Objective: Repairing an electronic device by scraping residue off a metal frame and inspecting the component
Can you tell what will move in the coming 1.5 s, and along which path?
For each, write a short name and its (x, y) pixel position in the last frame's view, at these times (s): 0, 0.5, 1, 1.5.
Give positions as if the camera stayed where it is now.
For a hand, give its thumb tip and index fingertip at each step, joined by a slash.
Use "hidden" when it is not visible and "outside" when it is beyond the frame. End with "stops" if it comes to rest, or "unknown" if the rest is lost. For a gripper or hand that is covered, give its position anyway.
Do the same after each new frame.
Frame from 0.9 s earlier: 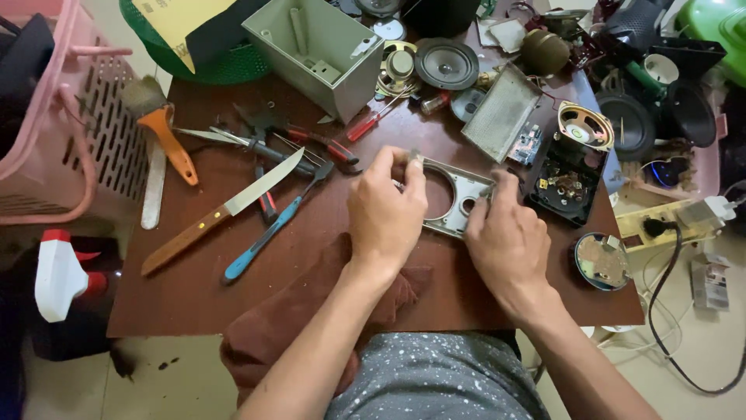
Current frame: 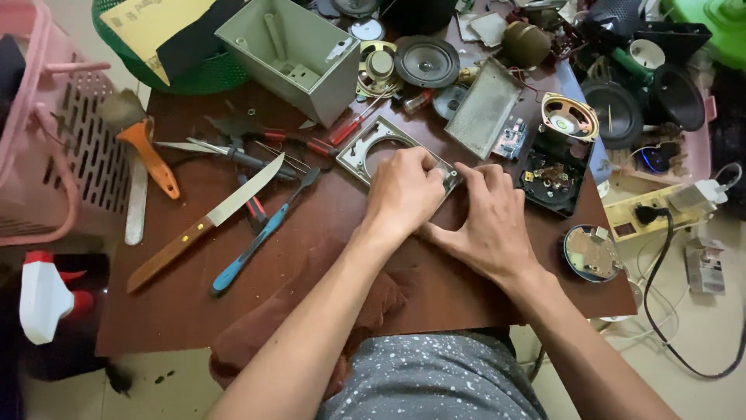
small gray scraping piece: (432, 166) (448, 168) stops
left hand: (435, 175)/(436, 178) (441, 174)/(442, 175) (443, 171)/(444, 170) (448, 171)/(451, 167)

